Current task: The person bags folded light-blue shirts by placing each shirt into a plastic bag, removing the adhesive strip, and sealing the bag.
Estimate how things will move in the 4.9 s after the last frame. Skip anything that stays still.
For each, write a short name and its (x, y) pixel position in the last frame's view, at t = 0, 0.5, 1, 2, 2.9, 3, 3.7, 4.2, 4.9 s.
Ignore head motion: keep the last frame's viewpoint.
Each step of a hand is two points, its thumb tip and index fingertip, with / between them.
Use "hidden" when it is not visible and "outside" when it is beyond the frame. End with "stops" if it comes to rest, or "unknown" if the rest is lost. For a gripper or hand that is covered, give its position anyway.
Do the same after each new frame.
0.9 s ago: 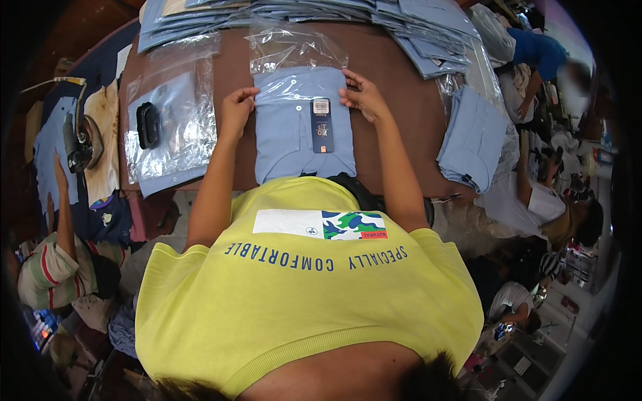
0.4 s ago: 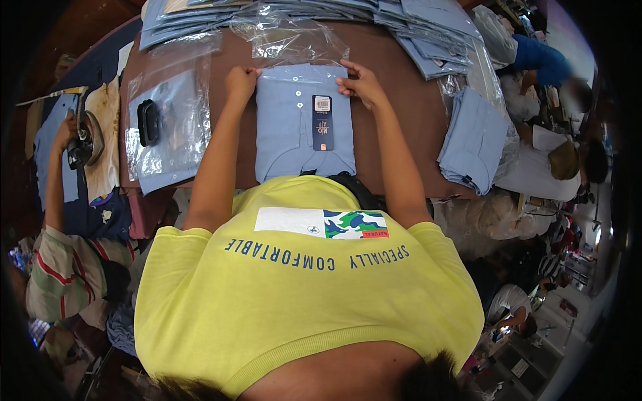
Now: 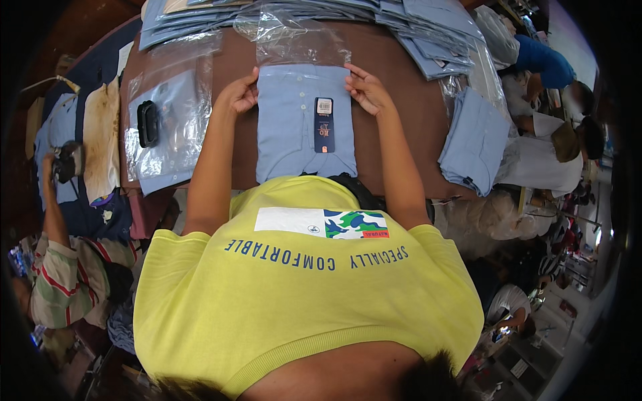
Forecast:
clear plastic bag: (301, 44) (301, 64) (302, 72) (303, 53) (297, 52) (297, 54) (298, 92) (298, 112) (297, 123)
left hand: (255, 67)/(258, 69) (255, 90)/(257, 91) (256, 99)/(256, 100) (269, 61)/(259, 55) (249, 72)/(253, 71) (248, 80)/(250, 80) (256, 139)/(252, 135) (242, 132)/(235, 120) (270, 180)/(266, 169)
right hand: (347, 79)/(345, 67) (345, 98)/(346, 80) (345, 114)/(350, 94) (342, 97)/(348, 77) (337, 94)/(342, 73) (340, 95)/(344, 75) (351, 141)/(352, 123) (362, 121)/(360, 117) (344, 156)/(343, 146)

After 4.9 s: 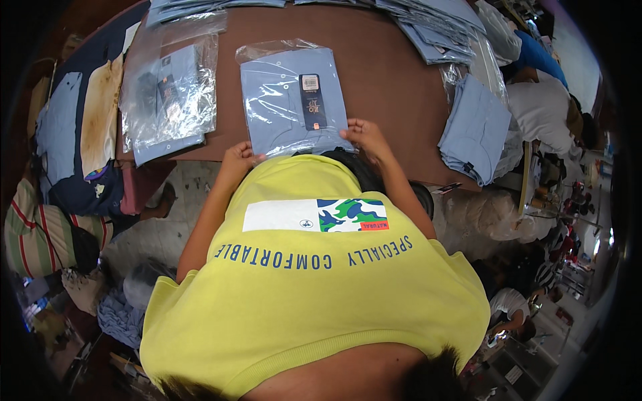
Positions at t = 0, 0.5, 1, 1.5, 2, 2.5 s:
folded light-blue shirt with tag: (296, 103) (302, 77) (300, 77) (300, 82) (298, 74) (301, 64)
clear plastic bag: (295, 98) (302, 76) (300, 77) (300, 79) (298, 78) (300, 68)
left hand: (264, 154)/(261, 145) (259, 125)/(253, 104) (266, 129)/(269, 119) (273, 127)/(277, 122) (273, 122)/(278, 117) (282, 109)/(288, 101)
right hand: (341, 134)/(340, 125) (353, 121)/(356, 104) (353, 129)/(356, 115) (335, 126)/(329, 112) (334, 125)/(329, 117) (333, 110)/(330, 104)

